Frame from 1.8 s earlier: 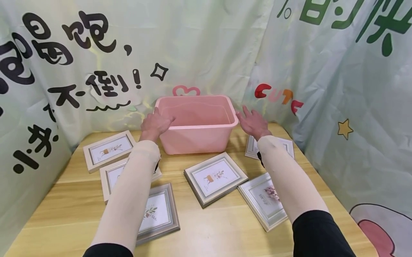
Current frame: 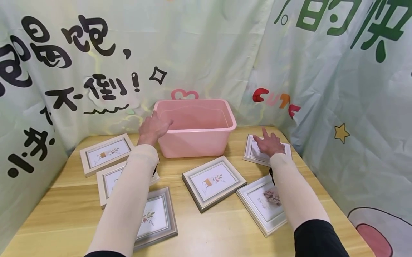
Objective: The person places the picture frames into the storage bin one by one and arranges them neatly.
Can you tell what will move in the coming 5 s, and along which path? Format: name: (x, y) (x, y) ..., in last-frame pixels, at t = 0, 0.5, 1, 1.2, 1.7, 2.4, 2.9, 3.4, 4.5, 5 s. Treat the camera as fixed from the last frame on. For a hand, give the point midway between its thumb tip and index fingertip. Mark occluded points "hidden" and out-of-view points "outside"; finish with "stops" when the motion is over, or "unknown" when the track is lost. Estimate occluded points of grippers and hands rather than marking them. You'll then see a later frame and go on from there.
small white picture frame with deer print: (267, 151) (267, 151) (267, 151) (267, 151) (267, 151) (268, 152) (267, 149) (267, 147) (265, 142) (264, 139)
right hand: (263, 132) (268, 138) (273, 142) (275, 144) (277, 148) (278, 150) (277, 146) (276, 148) (278, 140) (277, 136)

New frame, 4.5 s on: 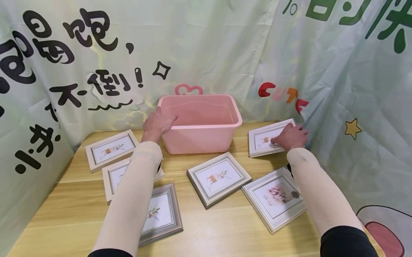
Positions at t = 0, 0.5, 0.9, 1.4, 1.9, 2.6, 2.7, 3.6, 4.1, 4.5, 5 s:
small white picture frame with deer print: (272, 138) (270, 136) (268, 134) (265, 132) (262, 132) (259, 131) (258, 131) (254, 130) (254, 123) (253, 119) (255, 114)
right hand: (285, 136) (284, 132) (282, 127) (279, 125) (276, 119) (271, 117) (270, 116) (265, 106) (266, 100) (264, 95) (266, 90)

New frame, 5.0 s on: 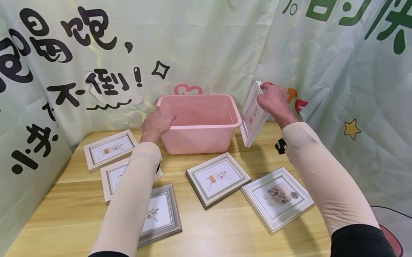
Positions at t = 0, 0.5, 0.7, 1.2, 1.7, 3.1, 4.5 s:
small white picture frame with deer print: (254, 114) (255, 110) (255, 108) (255, 103) (255, 99) (255, 86) (238, 93)
right hand: (265, 90) (268, 84) (269, 82) (270, 75) (272, 71) (273, 57) (254, 66)

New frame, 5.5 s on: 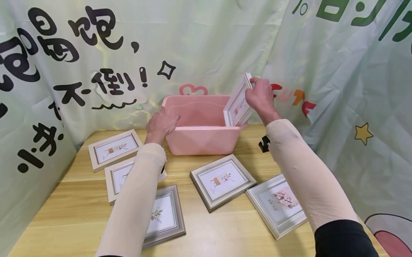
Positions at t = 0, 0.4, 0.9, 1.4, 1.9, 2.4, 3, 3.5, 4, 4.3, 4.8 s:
small white picture frame with deer print: (239, 104) (237, 107) (235, 110) (233, 113) stops
right hand: (253, 83) (251, 88) (246, 94) (244, 97) (242, 103) (242, 105) (240, 104) (239, 101) (244, 108) (248, 113) (254, 119)

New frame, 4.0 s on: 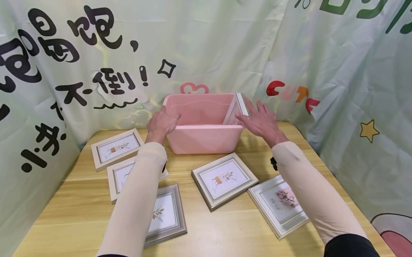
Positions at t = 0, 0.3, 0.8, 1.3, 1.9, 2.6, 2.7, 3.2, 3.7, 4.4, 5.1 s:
white picture frame with pink bouquet print: (283, 202) (283, 202) (283, 202) (283, 202) (283, 202) (283, 202) (283, 202) (283, 202) (284, 203) (286, 200) (298, 191)
right hand: (246, 106) (249, 111) (256, 117) (262, 132) (271, 149) (279, 165) (281, 169) (284, 180) (283, 183) (284, 180) (291, 172)

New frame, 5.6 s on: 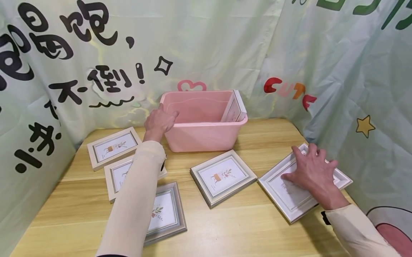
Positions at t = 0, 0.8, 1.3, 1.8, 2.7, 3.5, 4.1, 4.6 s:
white picture frame with pink bouquet print: (301, 182) (304, 176) (302, 176) (299, 176) (297, 178) (291, 158) (289, 135) (282, 123)
right hand: (292, 163) (299, 153) (297, 151) (303, 151) (299, 151) (297, 128) (302, 102) (297, 87)

